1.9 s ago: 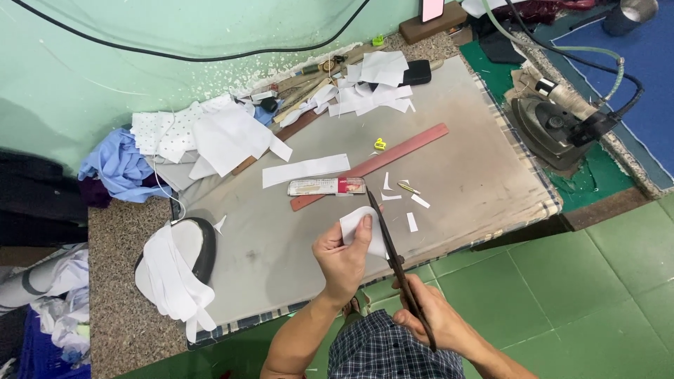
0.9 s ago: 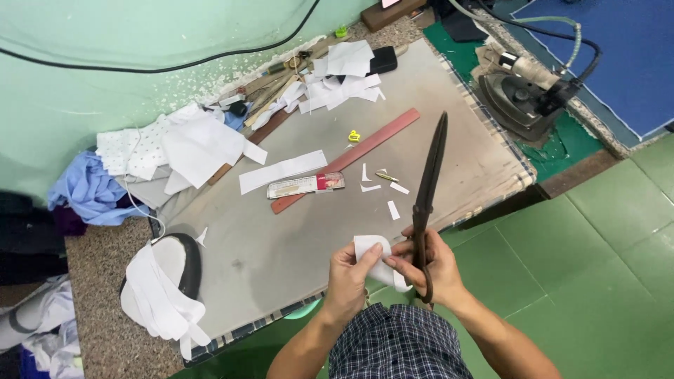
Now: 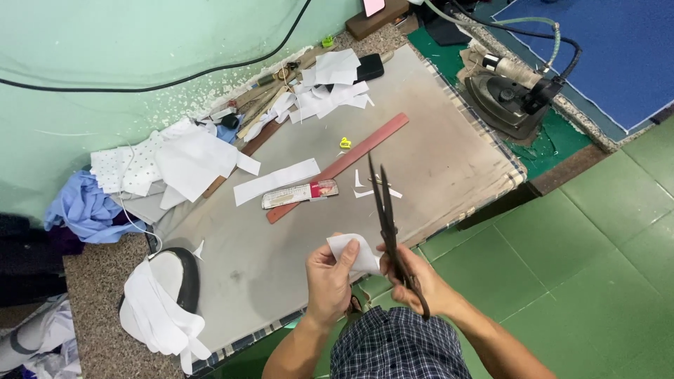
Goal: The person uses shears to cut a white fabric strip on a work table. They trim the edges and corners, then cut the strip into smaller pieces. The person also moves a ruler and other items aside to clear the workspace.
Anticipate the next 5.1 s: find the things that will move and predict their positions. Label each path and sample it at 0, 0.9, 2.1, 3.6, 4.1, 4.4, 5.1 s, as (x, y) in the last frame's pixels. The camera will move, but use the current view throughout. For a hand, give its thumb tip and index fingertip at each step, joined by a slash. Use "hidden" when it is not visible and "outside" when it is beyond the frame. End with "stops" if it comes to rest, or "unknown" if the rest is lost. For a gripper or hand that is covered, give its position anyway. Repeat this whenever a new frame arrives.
large dark tailor's shears: (389, 234) (379, 268) (378, 269) (434, 233) (421, 214) (420, 202) (426, 223)
white fabric strip with rounded corners: (355, 253) (343, 240) (340, 243) (330, 249) stops
left hand: (356, 244)/(360, 248) (343, 227)/(346, 224) (343, 231)/(347, 228) (287, 256)/(292, 251) (336, 249)/(319, 238) (350, 251)/(338, 244) (342, 264)/(325, 256)
right hand: (387, 290)/(376, 256) (385, 318)/(377, 300) (385, 319)/(378, 297) (428, 274)/(435, 260) (424, 251)/(438, 233) (421, 235)/(435, 221) (431, 257)/(433, 249)

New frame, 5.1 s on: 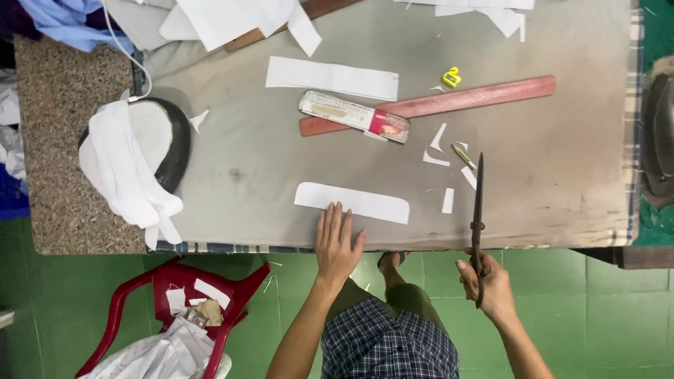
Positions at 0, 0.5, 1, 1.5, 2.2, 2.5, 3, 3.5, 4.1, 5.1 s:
large dark tailor's shears: (477, 226) (422, 227) (424, 236) (436, 241) (466, 233) (483, 242) (491, 275) (393, 305) (397, 289) (395, 282)
white fabric strip with rounded corners: (352, 202) (352, 202) (352, 202) (356, 203) (353, 246) (376, 269) (334, 249) (345, 241) (345, 231) (344, 230)
left hand: (365, 229)/(350, 210) (331, 224)/(314, 205) (319, 198)/(288, 187) (328, 198)/(290, 192) (384, 272)/(381, 267) outside/(399, 345) (384, 277)/(382, 258) (386, 257)/(382, 232) (388, 244)/(375, 216) (388, 242)/(386, 223)
right hand: (461, 265)/(464, 254) (413, 269)/(424, 253) (412, 280)/(417, 261) (420, 283)/(424, 264) (391, 280)/(421, 258) (397, 292)/(429, 269) (419, 326)/(437, 295) outside/(373, 324) (384, 361)/(374, 314) (379, 339)/(379, 312)

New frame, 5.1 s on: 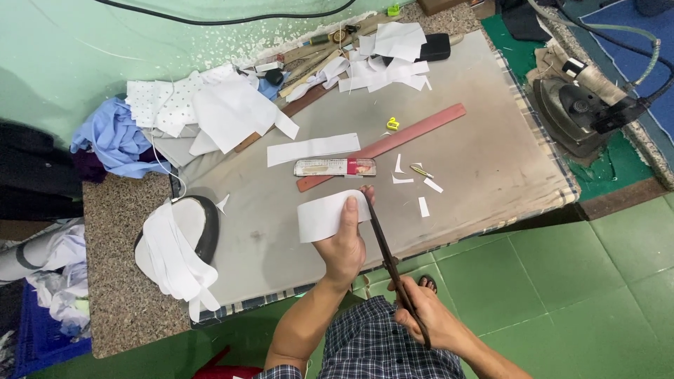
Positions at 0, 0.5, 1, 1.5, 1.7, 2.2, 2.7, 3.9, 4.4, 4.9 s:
large dark tailor's shears: (390, 262) (389, 263) (390, 264) (430, 247) (437, 243) (467, 190) (480, 124) (499, 202) (486, 184) (490, 147)
white fabric strip with rounded corners: (332, 216) (332, 217) (332, 219) (224, 211) (263, 218) (279, 213) (284, 217) (190, 234) stops
clear plastic case with red label: (335, 167) (335, 167) (335, 167) (335, 167) (335, 167) (335, 167) (335, 167) (335, 167) (342, 158) (315, 117)
left hand: (354, 200)/(351, 193) (353, 201)/(353, 194) (354, 203)/(353, 195) (245, 188)/(239, 173) (267, 212)/(259, 190) (335, 206)/(321, 186) (310, 213)/(292, 195) (336, 152)/(325, 134) (347, 169)/(339, 148) (320, 107)/(318, 105)
right hand: (389, 308)/(388, 295) (386, 311)/(385, 298) (388, 311)/(387, 299) (422, 294)/(426, 273) (425, 282)/(435, 267) (461, 224)/(481, 212) (478, 160)/(488, 144) (491, 244)/(496, 228) (482, 219)/(496, 206) (488, 175)/(501, 161)

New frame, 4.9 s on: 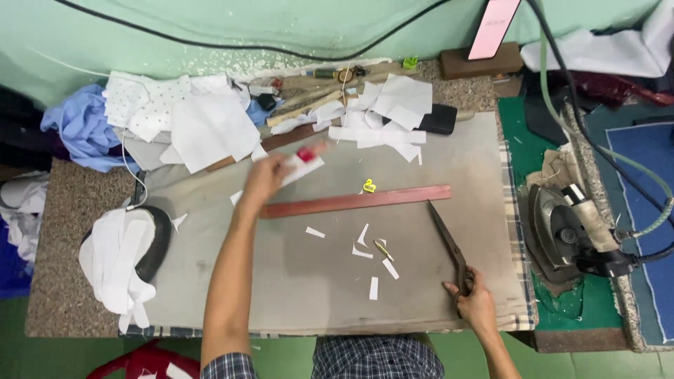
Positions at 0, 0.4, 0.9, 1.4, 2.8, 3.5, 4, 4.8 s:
large dark tailor's shears: (457, 256) (460, 256) (465, 257) (452, 224) (452, 224) (452, 224) (452, 224) (459, 223)
long reddish wooden ruler: (356, 201) (358, 203) (347, 178) (222, 197) (237, 226) stops
clear plastic case with red label: (295, 161) (262, 86) stops
yellow pencil sharpener: (369, 186) (369, 186) (369, 186) (369, 186) (339, 176) (280, 250) (276, 250) (374, 227)
short yellow pencil: (383, 249) (383, 249) (383, 249) (385, 252) (438, 256) (426, 230) stops
small rectangular white scrap: (391, 268) (391, 268) (391, 268) (389, 269) (411, 174) (411, 174) hidden hidden
left hand: (292, 166)/(292, 161) (323, 221)/(317, 193) (313, 189)/(312, 187) (218, 257)/(219, 253) (347, 177)/(336, 168) (289, 247)/(275, 245) (286, 248)/(272, 247) (382, 235)/(373, 220)
right hand: (446, 283)/(467, 268) (448, 284)/(472, 271) (448, 283)/(473, 275) (386, 260)/(400, 248) (445, 262)/(450, 258) (352, 211)/(356, 184) (367, 201)/(362, 178) (457, 236)/(468, 225)

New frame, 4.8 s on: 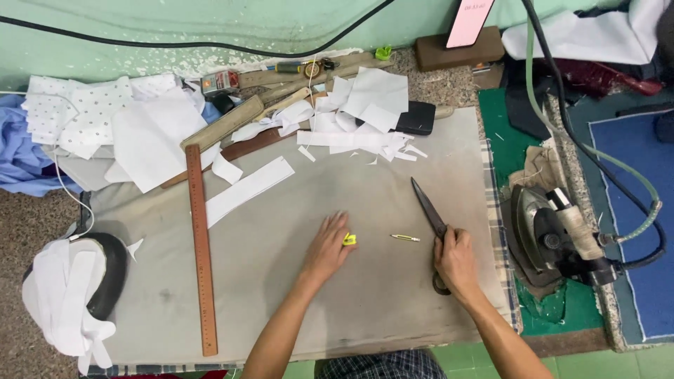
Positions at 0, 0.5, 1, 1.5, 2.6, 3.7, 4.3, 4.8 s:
large dark tailor's shears: (439, 228) (447, 213) (450, 221) (434, 318) outside outside stops
white fabric strip with pencil lines: (249, 189) (249, 189) (260, 202) (290, 255) (296, 278) stops
yellow pencil sharpener: (350, 239) (375, 196) stops
left hand: (359, 246)/(349, 231) (369, 204)/(357, 177) (267, 201)/(253, 198) (266, 248)/(244, 230) (317, 326)/(309, 290) (302, 315)/(298, 287) unknown
right hand: (438, 241)/(448, 228) (449, 225)/(459, 211) (451, 263)/(462, 235) (416, 350)/(418, 323) outside outside stops

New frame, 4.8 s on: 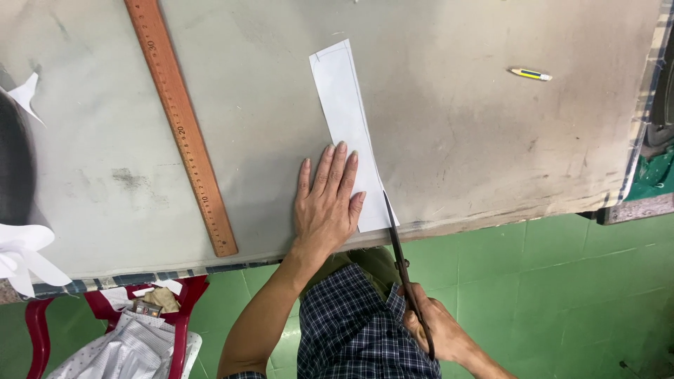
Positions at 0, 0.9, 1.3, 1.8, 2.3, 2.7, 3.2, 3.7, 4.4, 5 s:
large dark tailor's shears: (401, 264) (401, 263) (401, 263) (401, 252) (396, 239) (396, 239) (399, 241) (391, 211) (390, 212) (381, 192)
left hand: (365, 192)/(356, 152) (365, 192)/(356, 152) (365, 192)/(356, 152) (365, 191)/(356, 152) (358, 153)/(350, 104) (359, 154)/(349, 105) (358, 152)/(350, 103) (353, 148)/(349, 105) (352, 148)/(349, 103) (340, 100)/(340, 55)
right hand: (401, 311)/(395, 299) (402, 308)/(396, 299) (403, 310)/(397, 301) (418, 284)/(396, 299) (396, 287)/(390, 279) (396, 286)/(393, 281) (403, 291)/(395, 284) (386, 258)/(379, 246) (389, 259)/(380, 253) (377, 238)/(372, 233)

